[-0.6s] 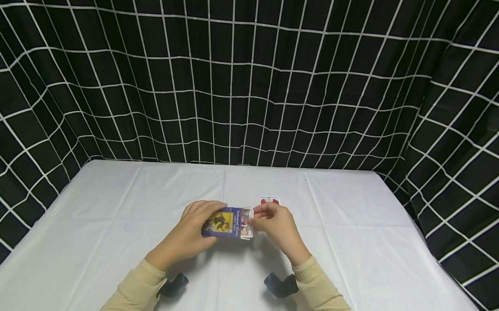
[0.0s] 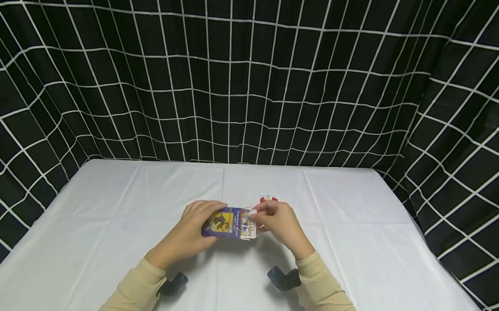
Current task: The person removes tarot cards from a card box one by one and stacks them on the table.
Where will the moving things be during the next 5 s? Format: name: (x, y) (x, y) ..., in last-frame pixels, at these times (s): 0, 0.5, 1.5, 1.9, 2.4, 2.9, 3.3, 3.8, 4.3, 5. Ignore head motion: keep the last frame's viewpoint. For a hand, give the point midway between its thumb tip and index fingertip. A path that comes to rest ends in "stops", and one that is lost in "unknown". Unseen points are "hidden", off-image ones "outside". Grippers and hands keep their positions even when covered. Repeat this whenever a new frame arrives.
tarot card with knight and black flag: (248, 224) (250, 223) (257, 223) (264, 218) (268, 206) (271, 197) (273, 197) (272, 201) (271, 204) (271, 208)
right hand: (262, 210) (269, 208) (284, 208) (292, 207) (296, 200) (297, 200) (294, 205) (291, 210) (290, 211) (289, 214)

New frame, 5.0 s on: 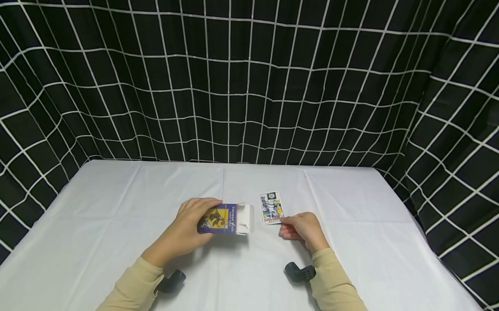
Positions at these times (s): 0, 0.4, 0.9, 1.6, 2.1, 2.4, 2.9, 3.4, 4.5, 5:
right hand: (290, 214) (290, 216) (288, 219) (292, 205) (279, 204) (279, 205) (279, 204) (276, 198) (257, 213) (255, 212)

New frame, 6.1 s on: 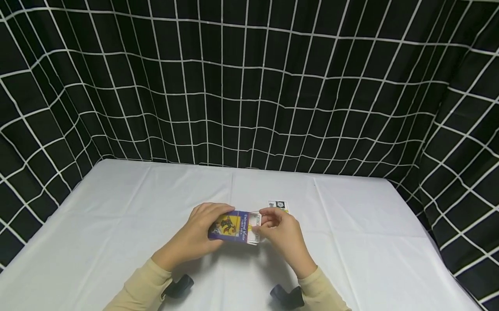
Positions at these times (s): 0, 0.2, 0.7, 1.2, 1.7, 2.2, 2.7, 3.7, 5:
tarot card with red and blue figure: (254, 227) (256, 228) (260, 228) (263, 227) (264, 226) (269, 227) (273, 227) (283, 206) (285, 208)
right hand: (267, 215) (270, 216) (275, 213) (283, 209) (288, 209) (292, 211) (298, 210) (308, 204) (300, 215)

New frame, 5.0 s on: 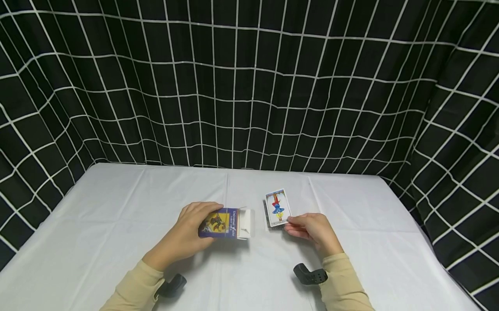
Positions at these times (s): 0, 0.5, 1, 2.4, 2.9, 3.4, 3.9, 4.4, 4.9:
right hand: (295, 214) (292, 217) (292, 222) (294, 225) (296, 217) (279, 206) (262, 214) stops

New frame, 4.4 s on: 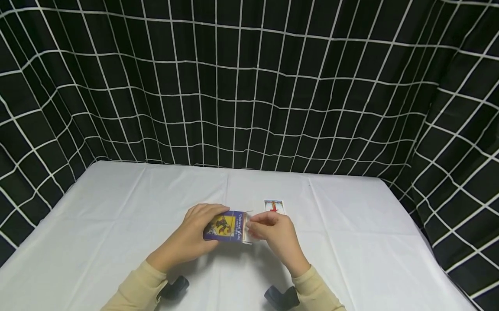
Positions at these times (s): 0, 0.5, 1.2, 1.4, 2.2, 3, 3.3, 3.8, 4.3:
tarot card with red-winged angel: hidden hidden (247, 227) (249, 227) (254, 227) (258, 226) (260, 225) stops
right hand: (260, 216) (260, 217) (262, 216) (264, 214) (271, 212) (281, 210) (284, 210) (286, 213) (289, 215)

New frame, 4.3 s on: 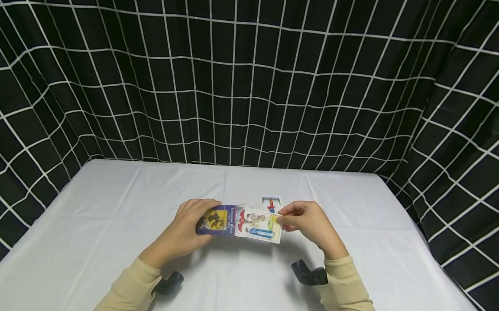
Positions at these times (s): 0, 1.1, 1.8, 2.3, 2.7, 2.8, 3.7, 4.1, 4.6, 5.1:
tarot card with red-winged angel: (260, 225) (265, 216) (275, 198) (276, 200) (271, 205) (271, 205) (272, 209) stops
right hand: (287, 212) (296, 211) (300, 206) (294, 211) (291, 212) (292, 212) (289, 215) (290, 217) (290, 221) (292, 222)

